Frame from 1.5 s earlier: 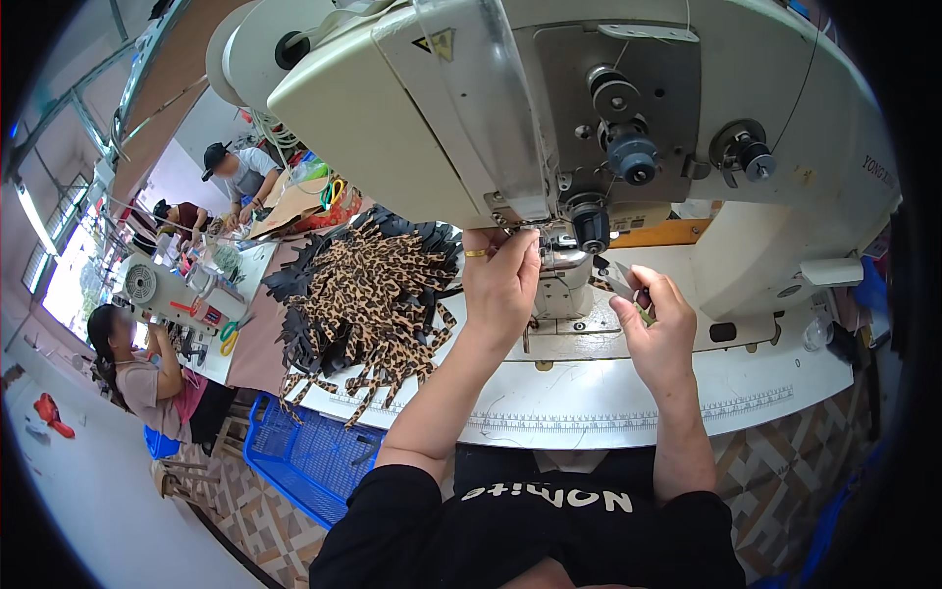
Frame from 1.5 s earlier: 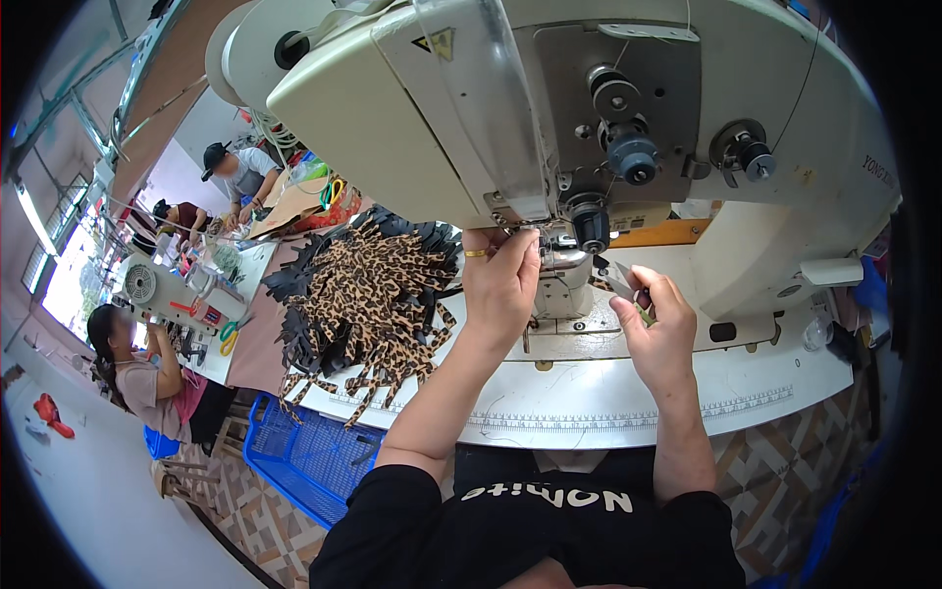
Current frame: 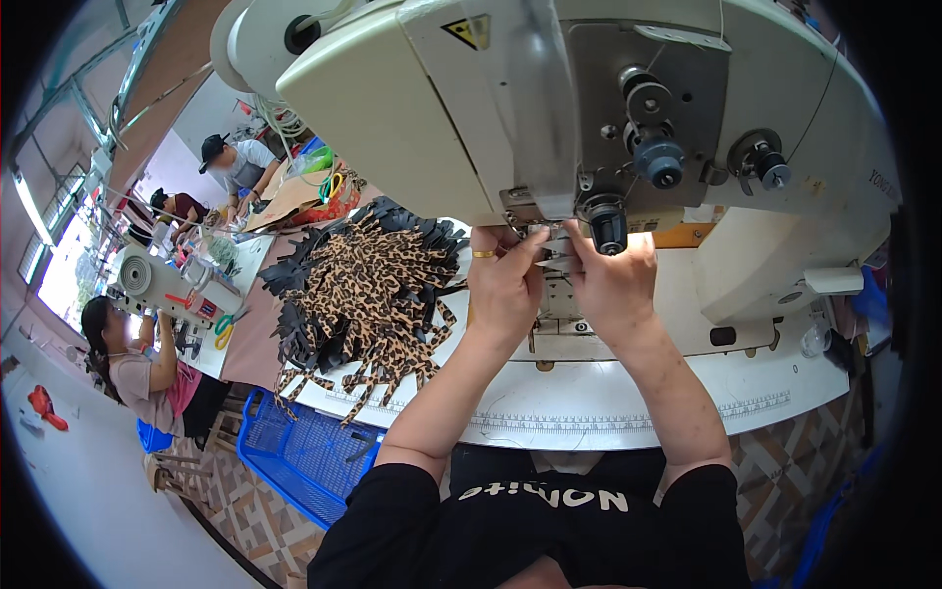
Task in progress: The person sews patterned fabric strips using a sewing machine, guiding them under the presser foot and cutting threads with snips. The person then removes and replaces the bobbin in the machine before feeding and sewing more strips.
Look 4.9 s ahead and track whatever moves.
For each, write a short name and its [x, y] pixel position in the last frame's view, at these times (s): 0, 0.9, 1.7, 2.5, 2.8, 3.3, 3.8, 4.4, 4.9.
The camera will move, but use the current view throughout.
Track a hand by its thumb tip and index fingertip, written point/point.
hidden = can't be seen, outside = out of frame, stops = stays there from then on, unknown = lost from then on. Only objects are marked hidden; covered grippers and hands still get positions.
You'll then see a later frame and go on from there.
thread snips with blue and green handle: hidden [664, 285] [596, 286] [677, 301] [672, 353] [661, 346] stops
leopard-print crossed fabric strip: hidden hidden hidden [532, 262] [541, 285] [549, 322] [546, 324] [545, 317] [553, 301]
left hand: [529, 252]/[544, 229] [549, 248]/[548, 236] [546, 260]/[545, 253] [516, 244]/[509, 218] [546, 280]/[537, 257] [547, 280]/[550, 266] [549, 280]/[549, 269] [551, 273]/[547, 267] [553, 279]/[541, 276]
right hand: [575, 248]/[571, 231] [667, 274]/[672, 272] [603, 264]/[600, 247] [663, 302]/[673, 284] [666, 351]/[681, 317] [561, 327]/[567, 306] [572, 325]/[560, 300] [573, 327]/[565, 289] [585, 315]/[574, 299]

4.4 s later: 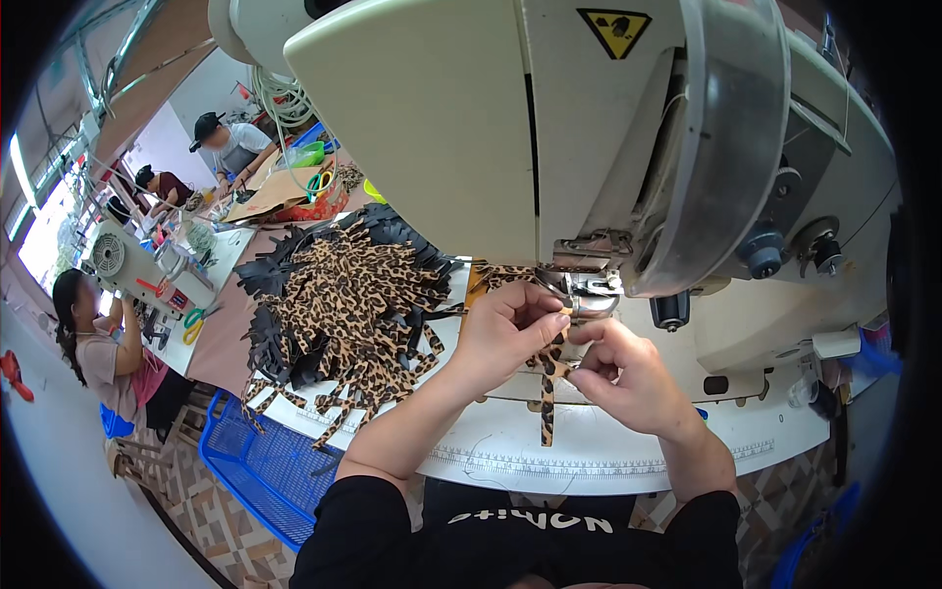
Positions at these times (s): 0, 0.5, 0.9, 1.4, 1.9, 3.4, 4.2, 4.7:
leopard-print crossed fabric strip: [551, 362] [562, 347] [570, 316] [567, 342] [559, 324] [549, 364] [564, 313] [564, 354]
left hand: [562, 315]/[557, 308] [564, 324]/[551, 318] [544, 303]/[530, 301] [561, 343]/[571, 328] [543, 332]/[559, 318] [556, 320]/[545, 307] [555, 309]/[538, 300] [559, 348]/[572, 331]
right hand: [579, 376]/[576, 336] [593, 364]/[584, 347] [614, 329]/[604, 313] [583, 357]/[579, 334] [587, 345]/[578, 310] [590, 375]/[587, 359] [636, 318]/[627, 312] [572, 370]/[578, 357]

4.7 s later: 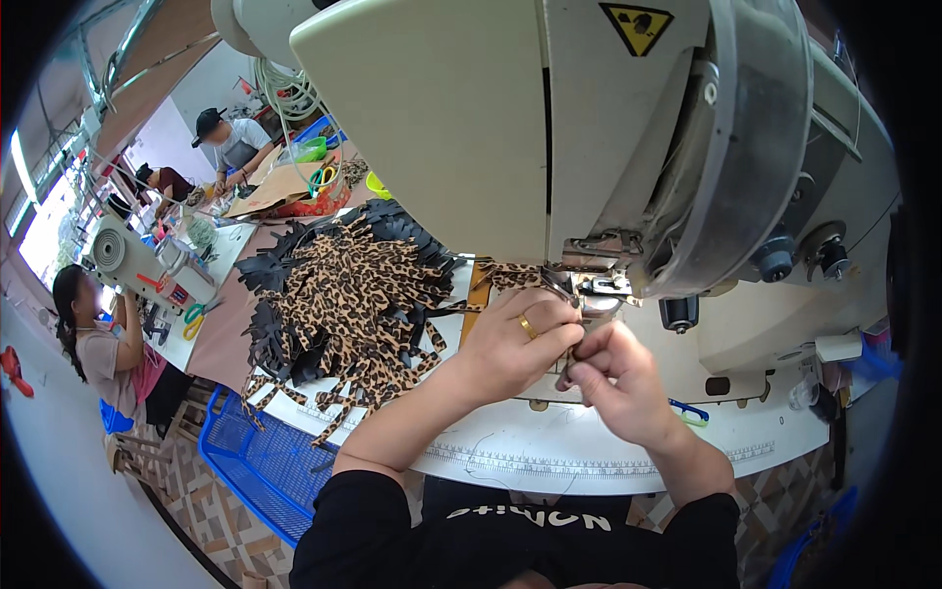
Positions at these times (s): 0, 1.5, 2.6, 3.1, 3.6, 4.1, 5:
leopard-print crossed fabric strip: [568, 353] [522, 308] hidden hidden hidden hidden hidden
leopard-print crossed fabric strip: hidden hidden hidden hidden [383, 325] [545, 389] [560, 397]
left hand: [564, 348]/[577, 331] [555, 271]/[549, 282] [413, 281]/[406, 265] [417, 330]/[416, 315] [373, 283]/[369, 270] [526, 315]/[530, 300] [520, 368]/[519, 325]
right hand: [576, 370]/[583, 357] [642, 339]/[642, 316] [647, 343]/[643, 331] [645, 344]/[641, 333] [623, 349]/[620, 340] [581, 372]/[588, 337] [568, 385]/[584, 367]

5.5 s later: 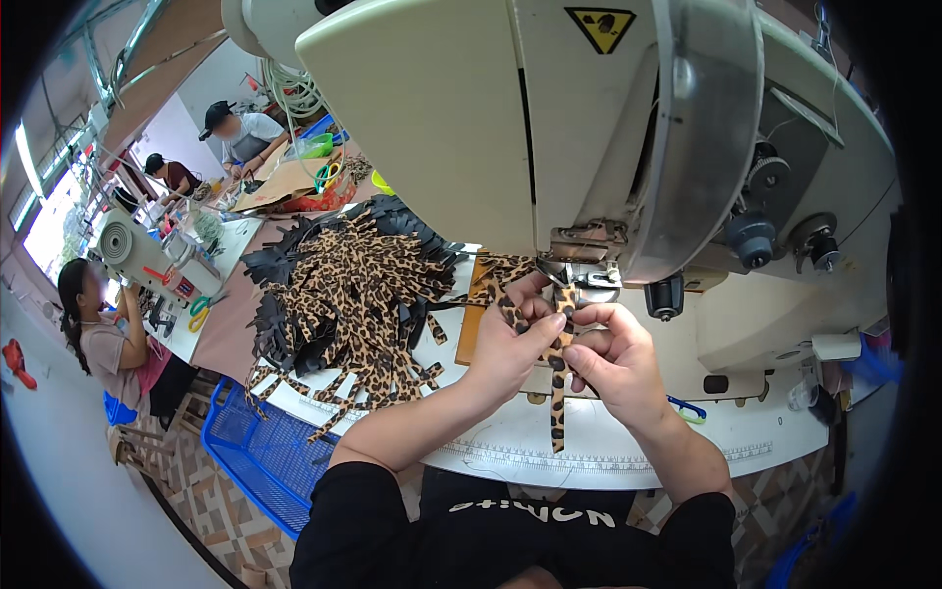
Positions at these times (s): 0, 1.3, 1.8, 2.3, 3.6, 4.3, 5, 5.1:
leopard-print crossed fabric strip: [559, 350] [569, 305] [563, 328] [557, 304] [562, 346] [568, 342] [563, 305] [562, 295]
left hand: [562, 319]/[552, 286] [549, 322]/[527, 277] [550, 328]/[564, 315] [544, 306]/[555, 286] [564, 313]/[560, 302] [555, 338]/[574, 318] [544, 307]/[557, 290] [542, 297]/[555, 277]
right hand: [569, 350]/[576, 324] [611, 318]/[606, 307] [589, 335]/[587, 314] [585, 339]/[581, 311] [607, 345]/[605, 336] [579, 348]/[581, 329] [574, 350]/[579, 314] [576, 349]/[581, 313]

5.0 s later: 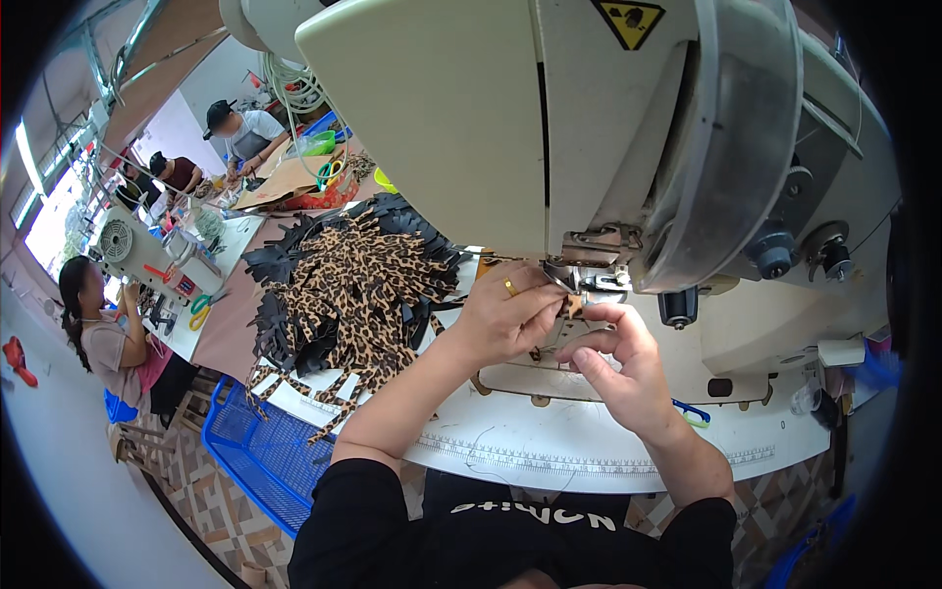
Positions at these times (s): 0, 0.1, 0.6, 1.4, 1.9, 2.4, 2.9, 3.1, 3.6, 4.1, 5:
leopard-print crossed fabric strip: [570, 308] [569, 298] [555, 303] [552, 356] [570, 328] [584, 345] [570, 336] [566, 325] [533, 299] [529, 341] [556, 358]
left hand: [550, 310]/[563, 292] [547, 299]/[561, 280] [551, 306]/[555, 293] [571, 315]/[564, 308] [565, 314]/[562, 310] [563, 345]/[577, 328] [557, 340]/[568, 324] [557, 328]/[568, 314] [560, 297]/[564, 281] [549, 326]/[547, 314] [564, 322]/[565, 317]
right hand: [581, 354]/[586, 317] [583, 353]/[587, 316] [576, 355]/[577, 324] [560, 402]/[576, 382] [607, 347]/[601, 328] [589, 350]/[586, 325] [581, 355]/[581, 317] [581, 359]/[579, 323] [596, 350]/[593, 317] [565, 371]/[567, 337] [560, 378]/[567, 346]

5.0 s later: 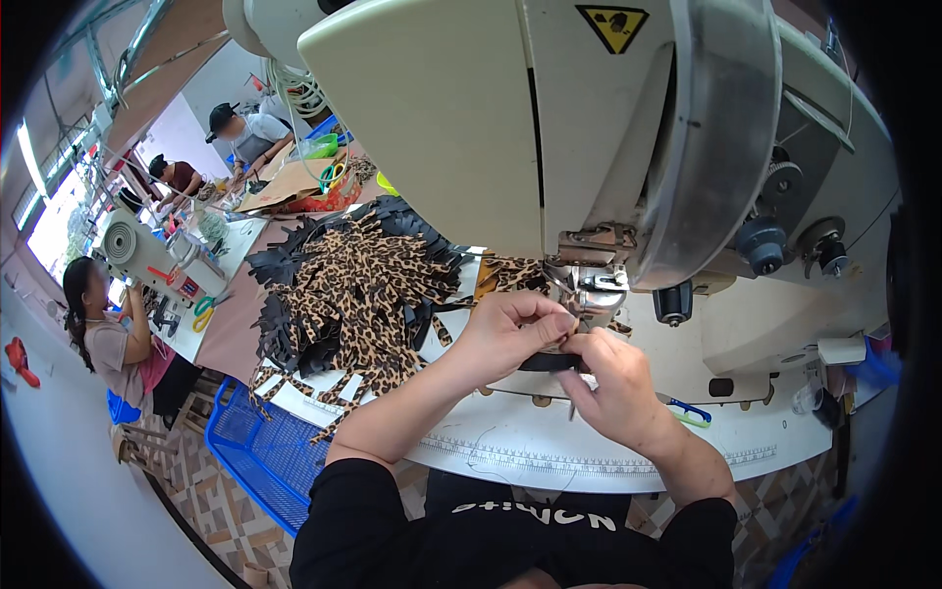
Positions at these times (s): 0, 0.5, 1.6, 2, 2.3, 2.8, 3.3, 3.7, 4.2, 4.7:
leopard-print crossed fabric strip: [556, 358] [576, 316] [565, 305] [537, 273] [542, 275] hidden hidden hidden hidden hidden
leopard-print crossed fabric strip: hidden hidden hidden hidden hidden hidden [546, 341] [548, 392] stops
left hand: [564, 322]/[565, 317] [564, 326]/[565, 311] [555, 319]/[567, 305] [547, 276]/[557, 248] [539, 238]/[544, 210] [390, 304]/[378, 289] [527, 332]/[526, 324] [573, 297]/[565, 306] [569, 298]/[561, 304] [562, 295]/[562, 291]
right hand: [560, 377]/[567, 346] [604, 324]/[596, 313] [583, 344]/[583, 315] [591, 343]/[588, 313] [605, 337]/[599, 308] [595, 343]/[589, 325] [569, 357]/[565, 346] [573, 328]/[563, 346] stops

